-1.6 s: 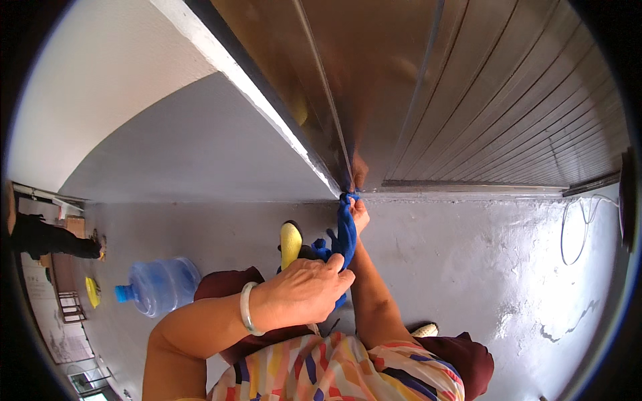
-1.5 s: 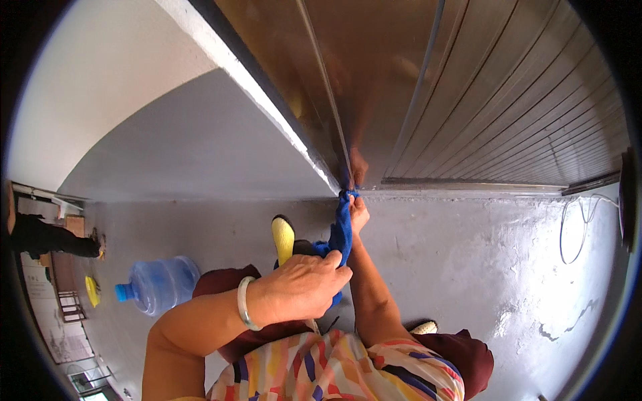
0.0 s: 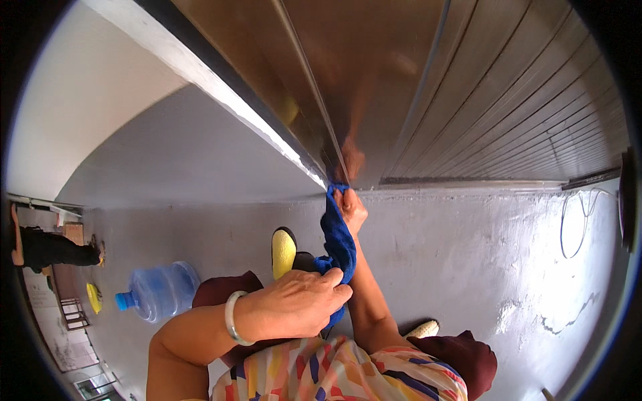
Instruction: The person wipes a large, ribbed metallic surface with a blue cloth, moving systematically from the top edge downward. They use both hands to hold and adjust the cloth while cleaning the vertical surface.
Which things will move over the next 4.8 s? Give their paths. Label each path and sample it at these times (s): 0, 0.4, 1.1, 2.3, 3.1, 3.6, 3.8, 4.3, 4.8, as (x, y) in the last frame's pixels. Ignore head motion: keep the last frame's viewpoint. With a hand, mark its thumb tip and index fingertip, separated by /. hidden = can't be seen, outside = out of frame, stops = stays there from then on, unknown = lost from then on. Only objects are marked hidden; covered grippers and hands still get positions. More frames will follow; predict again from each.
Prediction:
blue and grey cloth: (340, 246) (343, 243) (340, 251) (339, 245) (316, 251) (321, 248) (333, 242) (324, 251) (309, 255)
left hand: (326, 308)/(325, 301) (328, 306)/(333, 298) (327, 319)/(334, 309) (336, 308)/(341, 301) (333, 320)/(343, 308) (332, 316)/(350, 303) (332, 308)/(347, 295) (335, 323)/(349, 312) (330, 326)/(344, 315)
right hand: (338, 192)/(344, 204) (342, 192)/(348, 202) (335, 188)/(344, 201) (344, 189)/(339, 192) (324, 189)/(324, 186) (329, 191)/(327, 189) (337, 190)/(334, 189) (327, 188)/(328, 186) (315, 187)/(316, 184)

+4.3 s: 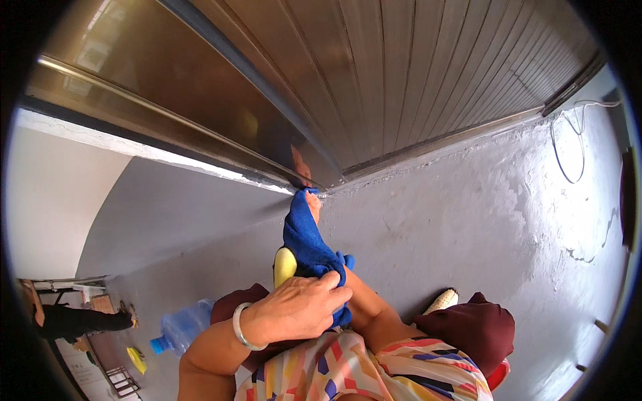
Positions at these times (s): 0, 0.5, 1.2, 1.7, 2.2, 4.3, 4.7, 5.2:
blue and grey cloth: (311, 251) (297, 258) (316, 244) (307, 248) (327, 243) (316, 245) (323, 241) (327, 249)
left hand: (328, 312)/(338, 299) (324, 315)/(333, 303) (325, 306)/(332, 295) (326, 310)/(337, 296) (324, 303)/(330, 292) (319, 300)/(334, 284) (320, 288)/(324, 282) (326, 304)/(341, 287)
right hand: (305, 194)/(306, 192) (292, 196)/(294, 194) (308, 188)/(305, 192) (295, 189)/(299, 195) (311, 190)/(314, 196) (302, 191)/(306, 196) (320, 194)/(320, 200) (309, 194)/(312, 198)

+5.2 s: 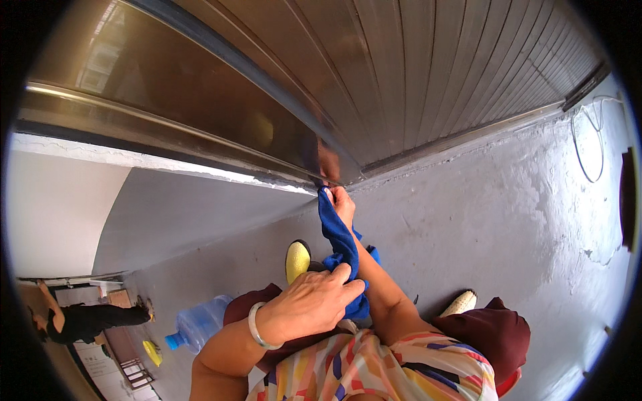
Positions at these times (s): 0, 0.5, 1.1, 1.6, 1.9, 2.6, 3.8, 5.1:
blue and grey cloth: (342, 248) (343, 241) (343, 240) (357, 241) (371, 265) (321, 251) (351, 266) (355, 252)
left hand: (339, 305)/(355, 287) (337, 290)/(348, 278) (335, 288)/(344, 280) (348, 296)/(364, 279) (340, 318)/(358, 300) (245, 307)/(239, 277) (332, 286)/(336, 262) (354, 278)/(357, 259)
right hand: (324, 190)/(328, 194) (335, 188)/(337, 197) (327, 191)/(328, 197) (338, 187)/(338, 193) (372, 186)/(365, 185) (390, 197)/(389, 169) (361, 181)/(357, 182) (348, 175)/(344, 179)

